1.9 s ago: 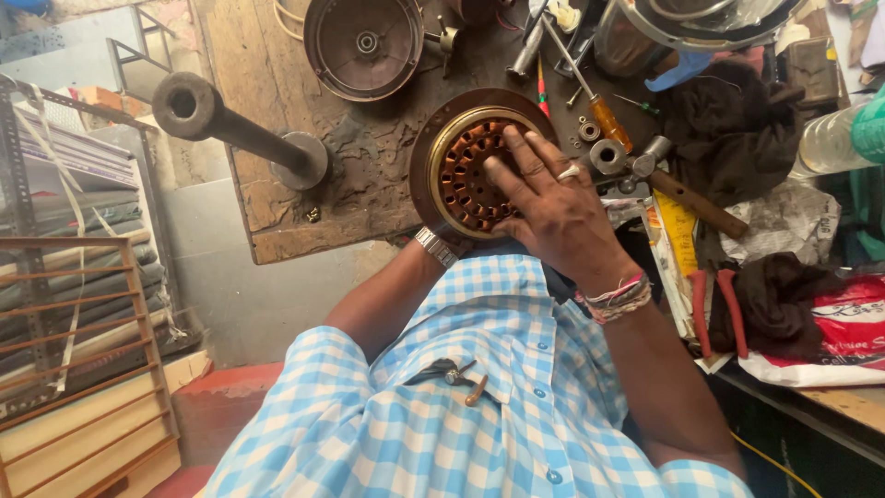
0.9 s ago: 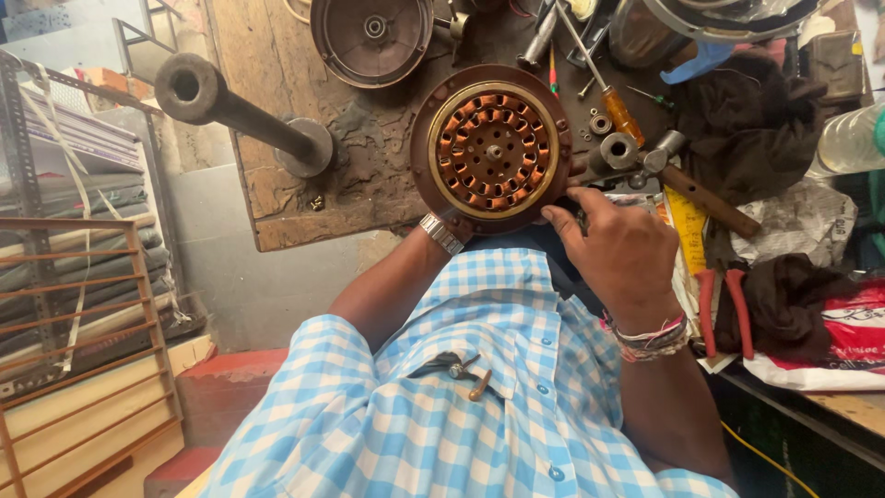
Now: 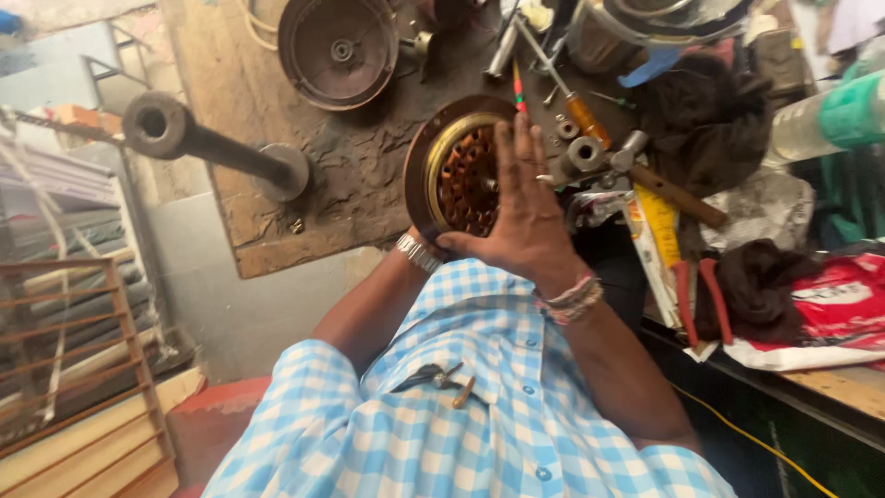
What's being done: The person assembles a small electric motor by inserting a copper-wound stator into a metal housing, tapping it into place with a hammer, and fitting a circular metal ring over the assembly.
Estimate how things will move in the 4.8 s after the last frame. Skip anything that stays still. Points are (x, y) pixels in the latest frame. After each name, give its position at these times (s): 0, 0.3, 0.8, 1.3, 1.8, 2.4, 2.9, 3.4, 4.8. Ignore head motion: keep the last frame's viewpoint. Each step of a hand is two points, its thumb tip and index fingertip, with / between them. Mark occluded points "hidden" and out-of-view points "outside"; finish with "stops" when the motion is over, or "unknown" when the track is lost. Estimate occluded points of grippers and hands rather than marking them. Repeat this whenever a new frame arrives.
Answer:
reddish-brown motor housing with copper-wound stator: (467, 174) (474, 180) (352, 125) (289, 103) (433, 129) (453, 143) (445, 134) (320, 118) (463, 162)
brass-coloured metal ring: (477, 177) (492, 182) (469, 167) (398, 170) (331, 172) stops
short hollow steel cylinder: (584, 155) (584, 155) (584, 155) (584, 155) (584, 155) (573, 153) (584, 150) (584, 150) (463, 142)
left hand: (440, 147)/(489, 134) (460, 148)/(497, 136) (303, 103)/(348, 81) (216, 75)/(248, 60) (441, 103)/(413, 65) (471, 155)/(439, 90) (437, 121)/(424, 101) (327, 125)/(330, 95) (473, 174)/(447, 105)
right hand: (444, 253)/(506, 124) (442, 245)/(516, 117) (443, 211)/(491, 101) (347, 233)/(329, 167) (502, 216)/(508, 197) (561, 181)/(589, 130) (543, 168)/(547, 147) (459, 161)/(461, 156) (465, 164)/(456, 114)

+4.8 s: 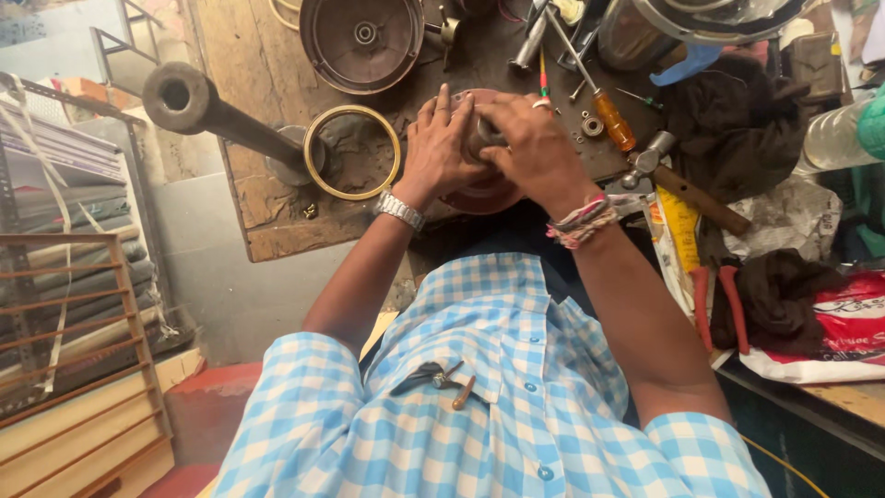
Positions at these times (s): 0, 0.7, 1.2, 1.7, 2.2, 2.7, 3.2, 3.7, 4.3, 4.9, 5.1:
short hollow steel cylinder: (484, 134) (486, 126) (480, 135) (480, 140) (477, 141) (475, 154) (477, 146) (485, 137) stops
ball-peen hammer with wooden handle: (684, 191) (684, 191) (660, 182) (558, 152) (532, 131) (523, 146) (532, 140) (545, 134) (578, 123) (587, 154) (620, 199)
left hand: (490, 168)/(468, 95) (503, 153)/(483, 106) (489, 163)/(482, 121) (491, 168)/(484, 127) (490, 168)/(485, 123) (489, 168)/(484, 122) (491, 167)/(484, 123) stops
right hand: (484, 156)/(480, 104) (613, 200)/(635, 171) (662, 207)/(672, 176) (553, 189)/(571, 148) (532, 162)/(541, 131) (539, 167)/(551, 128) (542, 177)/(552, 143) (535, 176)/(560, 137) (570, 173)/(592, 119) (578, 199)/(598, 154) (619, 228)/(632, 189)

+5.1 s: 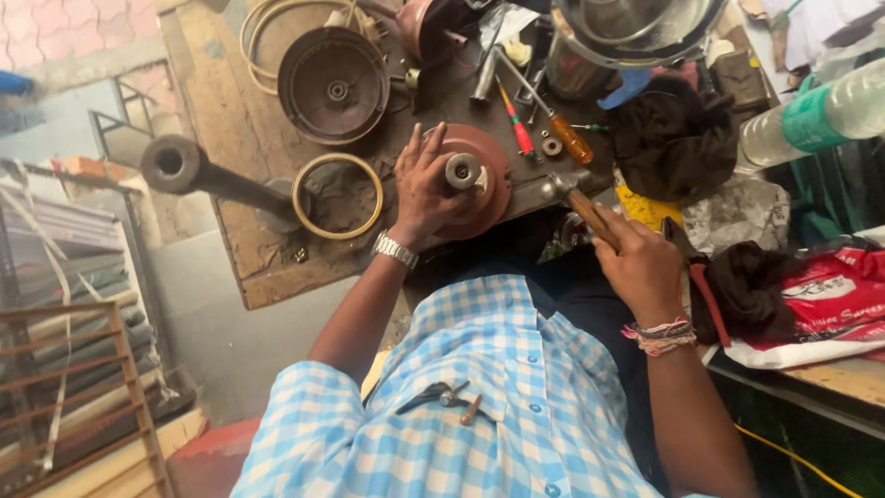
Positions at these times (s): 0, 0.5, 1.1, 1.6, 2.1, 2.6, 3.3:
reddish-brown motor housing with copper-wound stator: (458, 181) (454, 182) (460, 181) (460, 177) (453, 176) (353, 130) (389, 143)
brass-coloured metal ring: (337, 196) (337, 196) (337, 196) (337, 196) (337, 196) (328, 213) (521, 154)
short hollow steel cylinder: (462, 173) (457, 179) (598, 174) (679, 194) (683, 202) stops
ball-peen hammer with wooden handle: (585, 212) (627, 202) stops
left hand: (473, 191)/(461, 159) (473, 202)/(457, 158) (473, 203)/(444, 140) (479, 192)/(437, 132) (459, 153)/(425, 124) (332, 142)/(379, 135) (380, 135)/(421, 130)
right hand: (593, 239)/(598, 202) (587, 201)/(585, 171) (568, 185)/(614, 140) (655, 206)/(696, 167) (574, 223)/(580, 222) (381, 243)/(381, 240) (531, 216)/(530, 198)

